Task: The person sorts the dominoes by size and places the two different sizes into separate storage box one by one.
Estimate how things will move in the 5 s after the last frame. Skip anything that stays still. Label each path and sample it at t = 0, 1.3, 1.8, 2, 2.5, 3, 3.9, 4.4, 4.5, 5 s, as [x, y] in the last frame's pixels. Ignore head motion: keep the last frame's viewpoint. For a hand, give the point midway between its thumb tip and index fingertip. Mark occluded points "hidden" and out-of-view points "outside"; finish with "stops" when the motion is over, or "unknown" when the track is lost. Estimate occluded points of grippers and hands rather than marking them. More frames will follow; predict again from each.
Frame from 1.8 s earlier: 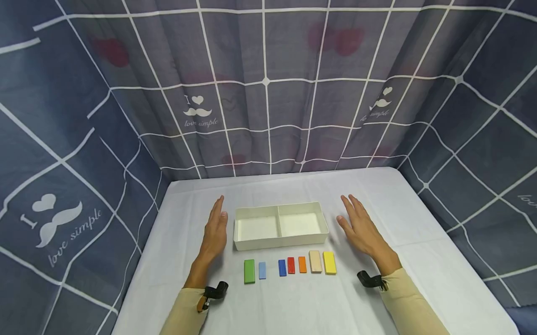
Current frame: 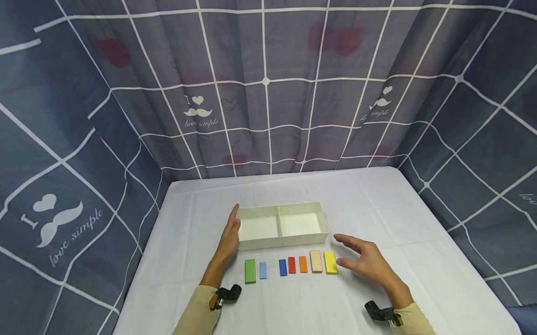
yellow domino: [331, 262] [330, 262] [333, 258] [337, 251] [339, 234] [329, 223] [306, 216] [296, 219] [295, 219] [287, 221]
right hand: [335, 251] [331, 264] [335, 260] [339, 254] [342, 236] [331, 225] [307, 217] [297, 219] [295, 220] [286, 221]

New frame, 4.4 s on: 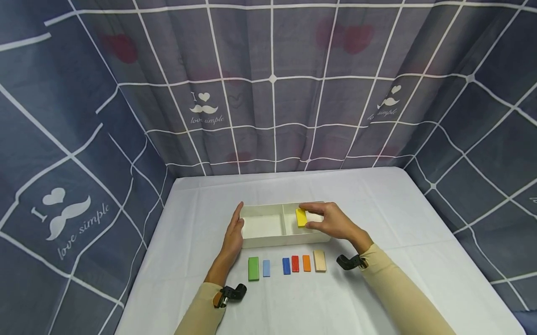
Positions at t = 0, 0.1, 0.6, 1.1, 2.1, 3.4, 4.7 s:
yellow domino: [301, 218] [300, 218] [291, 220] [290, 220] stops
right hand: [302, 218] [299, 219] [290, 220] [288, 219] [287, 223] [313, 218] [336, 243]

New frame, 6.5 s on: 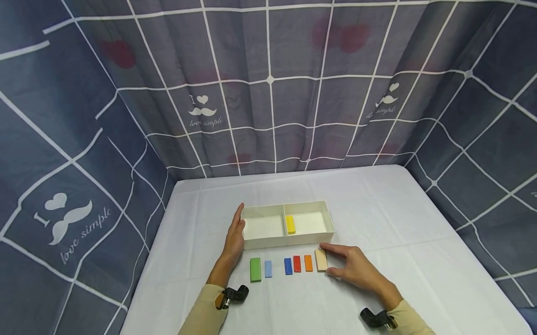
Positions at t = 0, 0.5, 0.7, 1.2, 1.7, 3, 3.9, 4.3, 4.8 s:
natural wood domino: [321, 260] [321, 260] [322, 260] [325, 256] [327, 247] [315, 225] [304, 221] [301, 221] [300, 221]
right hand: [322, 262] [321, 262] [322, 262] [325, 259] [329, 250] [316, 227] [304, 221] [300, 219] [298, 220]

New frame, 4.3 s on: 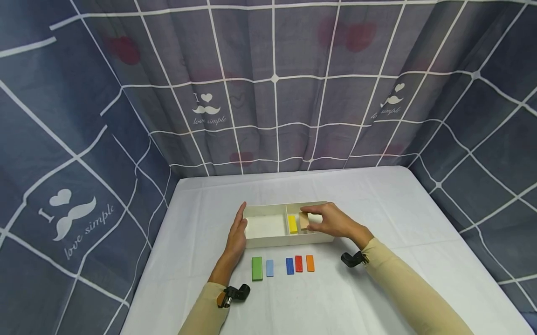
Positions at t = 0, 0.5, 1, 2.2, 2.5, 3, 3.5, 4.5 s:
right hand: [303, 219] [300, 220] [298, 222] [298, 224] [298, 222] [297, 217] [296, 221] [283, 239]

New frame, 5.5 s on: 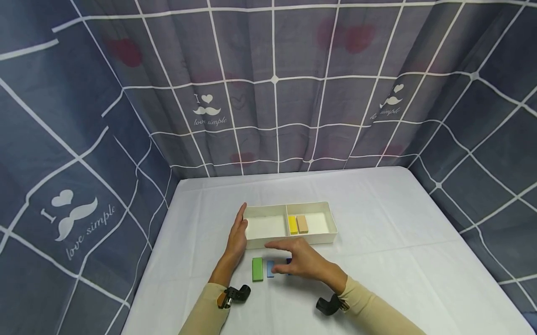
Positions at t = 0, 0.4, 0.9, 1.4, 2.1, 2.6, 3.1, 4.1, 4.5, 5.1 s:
green domino: [258, 269] [258, 269] [258, 269] [258, 269] [257, 270] [258, 265] [265, 253] [294, 228] [302, 224] [312, 220]
right hand: [266, 261] [263, 266] [259, 271] [256, 273] [254, 272] [257, 266] [264, 255] [295, 230] [304, 226] [311, 220]

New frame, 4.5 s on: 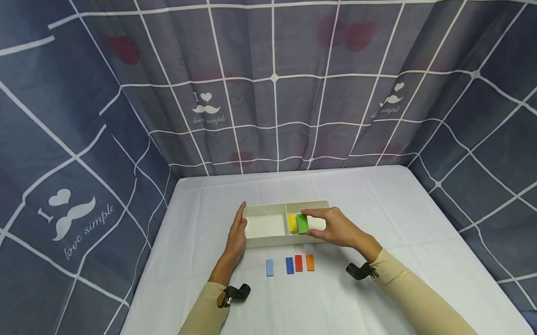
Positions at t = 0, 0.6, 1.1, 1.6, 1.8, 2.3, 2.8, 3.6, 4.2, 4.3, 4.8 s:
right hand: [304, 225] [311, 219] [310, 220] [309, 222] [309, 223] [309, 225] [309, 215] [325, 195] [332, 202] [332, 202] [329, 206]

